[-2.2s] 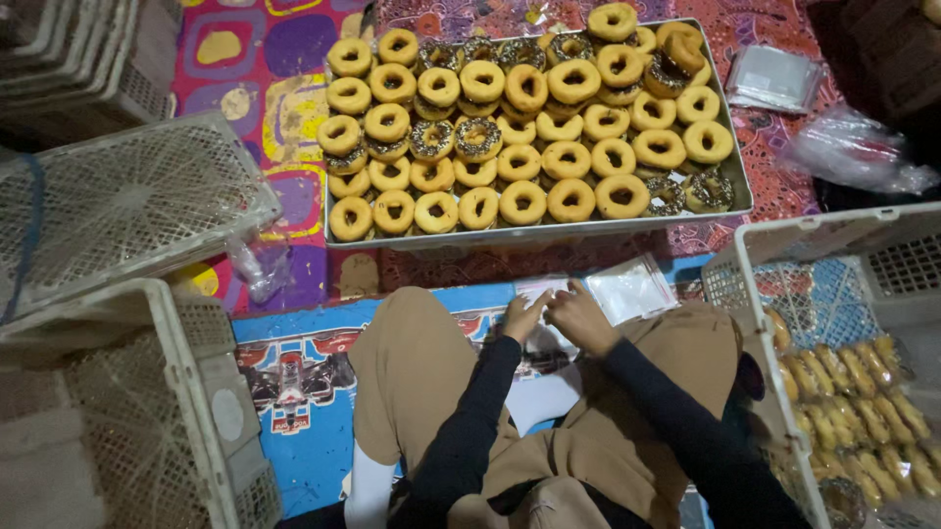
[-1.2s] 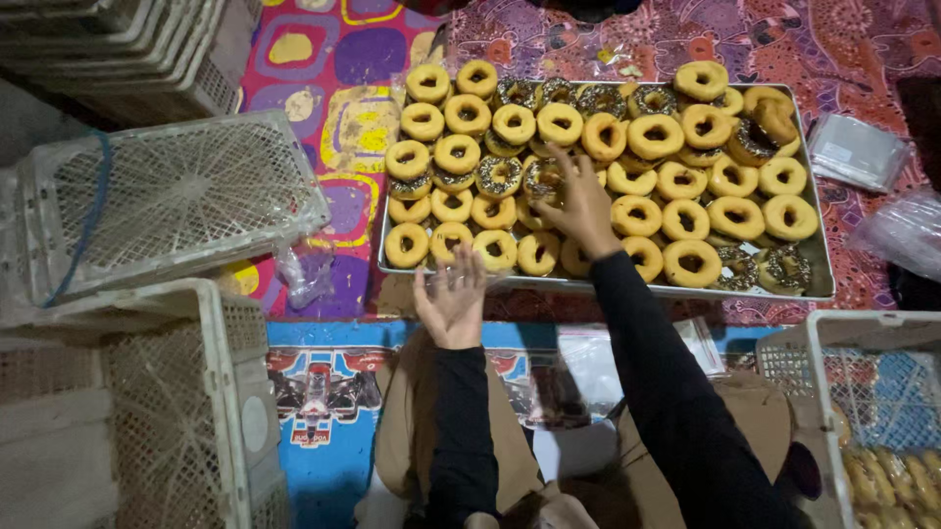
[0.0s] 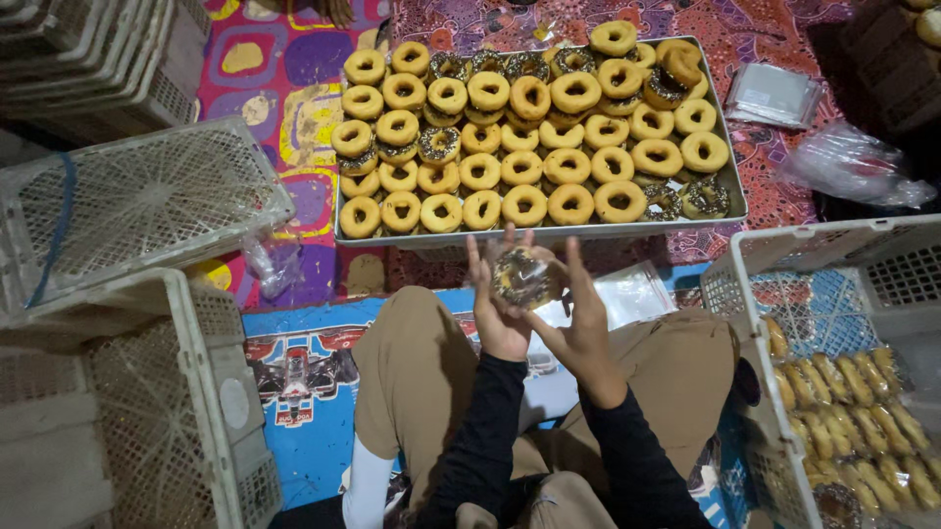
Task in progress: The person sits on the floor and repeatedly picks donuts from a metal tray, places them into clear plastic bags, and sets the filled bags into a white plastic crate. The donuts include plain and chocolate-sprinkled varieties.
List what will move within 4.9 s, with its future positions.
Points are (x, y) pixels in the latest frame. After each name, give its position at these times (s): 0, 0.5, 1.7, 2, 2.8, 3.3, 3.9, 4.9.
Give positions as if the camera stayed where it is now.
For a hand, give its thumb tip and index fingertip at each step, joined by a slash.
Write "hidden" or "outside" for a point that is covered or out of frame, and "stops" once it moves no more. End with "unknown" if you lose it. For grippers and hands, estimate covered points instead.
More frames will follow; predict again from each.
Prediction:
chocolate-sprinkled donut: (525, 278) (561, 278) (571, 308) (573, 278) (507, 318) (466, 322) (445, 353) (487, 293)
small clear plastic bag: (522, 275) (511, 274) (564, 298) (570, 282) (504, 311) (460, 320) (446, 343) (487, 292)
left hand: (480, 269)/(473, 235) (466, 269)/(481, 253) (521, 266)/(532, 257) (564, 303)/(553, 287) (490, 304)/(479, 298) (432, 303)/(433, 303) (423, 307)/(420, 313) (483, 291)/(473, 274)
right hand: (520, 312)/(579, 242) (556, 309)/(643, 245) (566, 323)/(561, 250) (603, 306)/(588, 277) (619, 313)/(615, 275) (534, 323)/(531, 288) (472, 324)/(481, 318) (545, 325)/(543, 322)

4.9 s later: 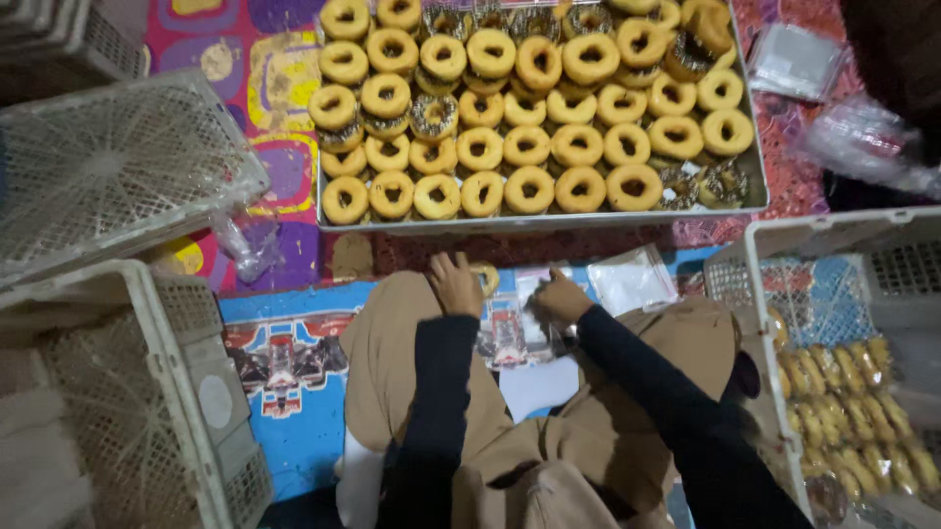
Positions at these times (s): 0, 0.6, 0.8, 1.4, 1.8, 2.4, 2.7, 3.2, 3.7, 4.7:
chocolate-sprinkled donut: (434, 115) (434, 115) (434, 115) (420, 117) (523, 245) (537, 274) (560, 369) (578, 366) (483, 344) (481, 281)
small clear plastic bag: (541, 291) (603, 295) (466, 259) (371, 228) (454, 230) (535, 267) (556, 346) (572, 351) (480, 337) (482, 281)
left hand: (477, 274)/(467, 257) (575, 339)/(583, 316) (432, 240)/(442, 224) (320, 220)/(343, 199) (404, 222)/(427, 190) (544, 288)/(524, 221) (561, 311)/(561, 302) (567, 344)/(562, 319) (458, 299)/(458, 301) (472, 285)/(457, 269)
right hand: (542, 309)/(539, 306) (573, 314)/(590, 266) (465, 318)/(441, 265) (438, 140)/(409, 81) (524, 273)/(593, 178) (558, 295)/(610, 245) (578, 330)/(569, 266) (578, 365)/(573, 348) (588, 311)/(591, 252) (542, 288)/(540, 279)

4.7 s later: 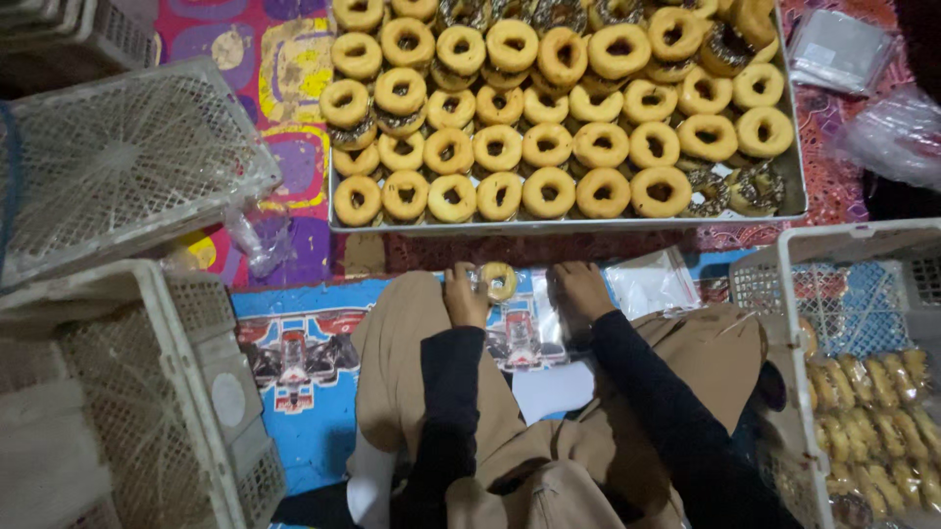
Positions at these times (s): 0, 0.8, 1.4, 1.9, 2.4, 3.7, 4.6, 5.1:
chocolate-sprinkled donut: (400, 91) (400, 91) (386, 96) (502, 267) (521, 281) (525, 369) (426, 332) (452, 321)
small clear plastic bag: (559, 301) (616, 295) (353, 253) (445, 241) (527, 291) (546, 378) (432, 340) (448, 314)
left hand: (485, 285)/(471, 268) (567, 314)/(561, 266) (309, 238)/(328, 225) (406, 233)/(424, 210) (504, 281)/(511, 212) (539, 367)/(547, 363) (416, 354)/(411, 355) (413, 302)/(411, 302)
right hand: (557, 289)/(556, 280) (572, 307)/(592, 247) (367, 97)/(353, 85) (504, 300)/(552, 217) (560, 323)/(596, 253) (604, 340)/(601, 329) (477, 350)/(484, 341) (475, 290)/(470, 290)

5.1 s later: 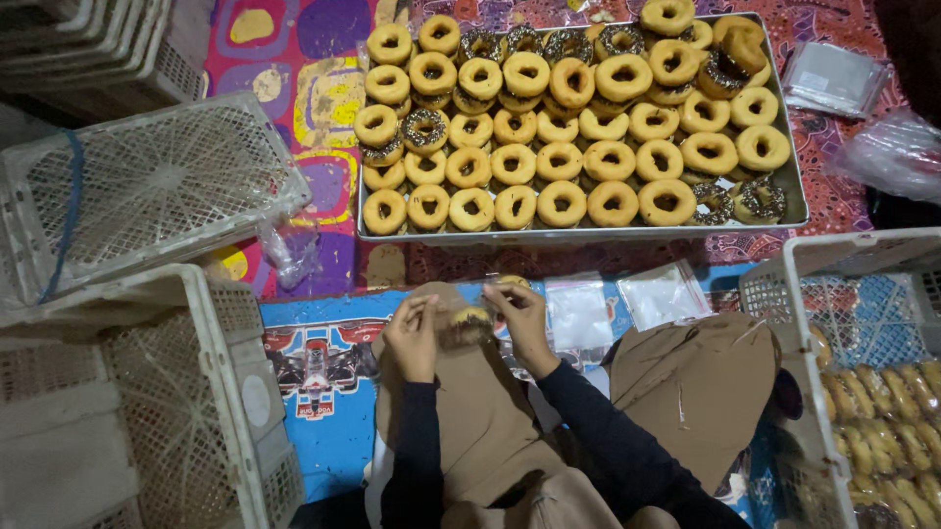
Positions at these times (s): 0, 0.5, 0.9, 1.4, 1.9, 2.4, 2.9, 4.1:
chocolate-sprinkled donut: hidden hidden hidden (724, 367) (906, 382) hidden hidden hidden
chocolate-sprinkled donut: (512, 287) (512, 287) (592, 309) (735, 349) (929, 374) hidden hidden hidden
chocolate-sprinkled donut: (468, 325) (487, 323) (517, 289) (747, 333) outside hidden hidden hidden
small clear plastic bag: hidden hidden hidden (724, 367) (906, 382) hidden hidden hidden
small clear plastic bag: (512, 287) (512, 287) (592, 309) (735, 349) (929, 374) hidden hidden hidden
small clear plastic bag: (465, 317) (485, 326) (517, 289) (747, 333) outside hidden hidden hidden
left hand: (431, 305)/(429, 307) (468, 325)/(458, 325) (515, 286)/(493, 276) (728, 352)/(721, 303) (826, 385)/(828, 328) (806, 440)/(848, 410) (713, 384)/(728, 360) (548, 343)/(546, 328)
right hand: (490, 295)/(485, 296) (502, 324)/(505, 331) (521, 292)/(543, 295) (698, 376)/(765, 344) (885, 367)/outside (819, 324)/(884, 308) (926, 319)/outside (568, 301)/(566, 294)

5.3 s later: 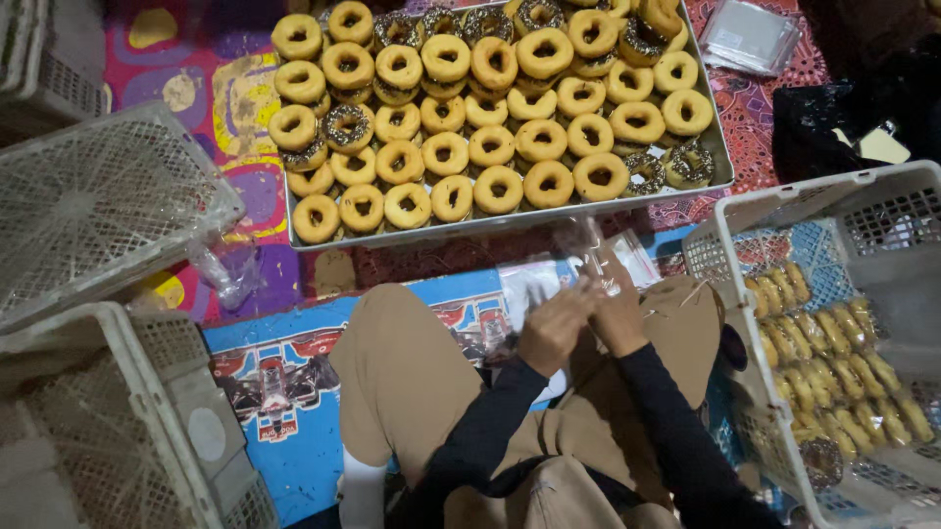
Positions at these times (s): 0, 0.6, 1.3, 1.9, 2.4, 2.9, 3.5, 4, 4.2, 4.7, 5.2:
chocolate-sprinkled donut: (600, 176) (596, 174) (533, 274) (515, 270) (566, 338) (530, 302) (460, 339) (440, 330) (467, 280) stops
small clear plastic bag: (590, 257) (473, 250) (522, 275) (523, 280) (565, 340) (543, 314) (460, 330) (433, 331) (467, 279) (468, 287) (468, 287)
small clear plastic bag: hidden hidden hidden hidden hidden hidden hidden hidden (524, 295) (522, 277) (561, 303)
left hand: (579, 310)/(598, 289) (438, 239)/(458, 228) (478, 265)/(489, 228) (518, 288)/(517, 230) (540, 320)/(526, 313) (530, 348)/(532, 331) (432, 290)/(430, 295) (423, 329)/(410, 334) (457, 280)/(447, 285) (520, 273)/(496, 257) (565, 304)/(574, 283)
right hand: (582, 289)/(574, 260) (586, 193)/(592, 147) (531, 305)/(601, 233) (546, 316)/(590, 262) (587, 311)/(582, 264) (556, 348)/(556, 339) (482, 295)/(495, 298) (511, 298)/(512, 284) (527, 279)/(527, 270) (530, 297)/(525, 287) (572, 319)/(559, 304)

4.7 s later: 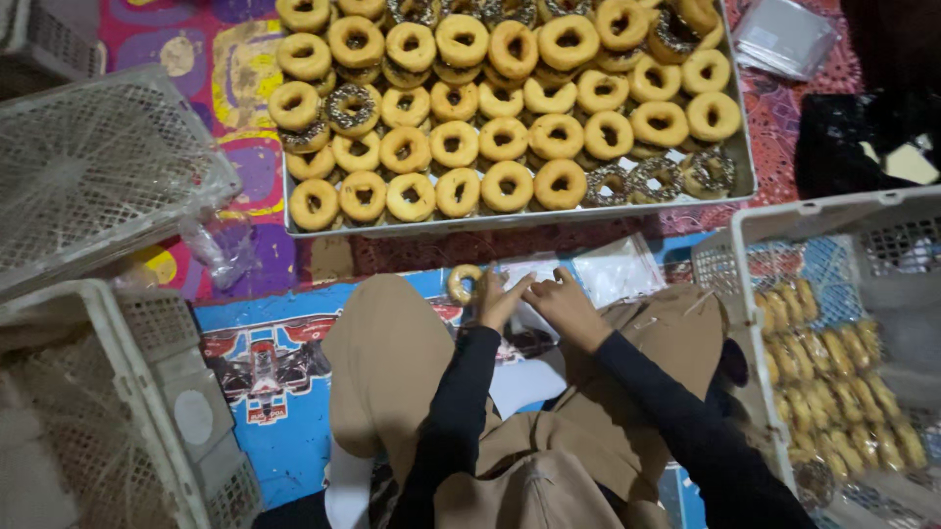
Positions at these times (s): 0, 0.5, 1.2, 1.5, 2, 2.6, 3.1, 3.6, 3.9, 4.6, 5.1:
chocolate-sprinkled donut: (560, 184) (560, 184) (565, 186) (597, 183) (551, 307) (528, 280) (499, 278) (567, 369) (574, 300) (541, 378) (478, 346)
small clear plastic bag: (529, 282) (569, 315) (420, 289) (434, 277) (505, 279) (521, 280) (509, 286) (569, 358) (576, 316) (544, 385) (478, 352)
left hand: (528, 278)/(505, 258) (574, 320)/(586, 299) (385, 276)/(402, 276) (394, 257)/(417, 253) (467, 267)/(497, 253) (513, 313)/(537, 244) (534, 320)/(523, 242) (567, 319)/(567, 315) (574, 359)/(568, 350) (550, 391)/(538, 389) (480, 348)/(470, 342)
right hand: (536, 305)/(532, 294) (579, 334)/(567, 317) (556, 193)/(550, 169) (588, 206)/(609, 159) (556, 347)/(622, 294) (539, 321)/(603, 260) (557, 319)/(593, 260) (595, 347)/(589, 281) (589, 357)/(593, 339) (555, 398)/(549, 383) (581, 294)/(579, 258)

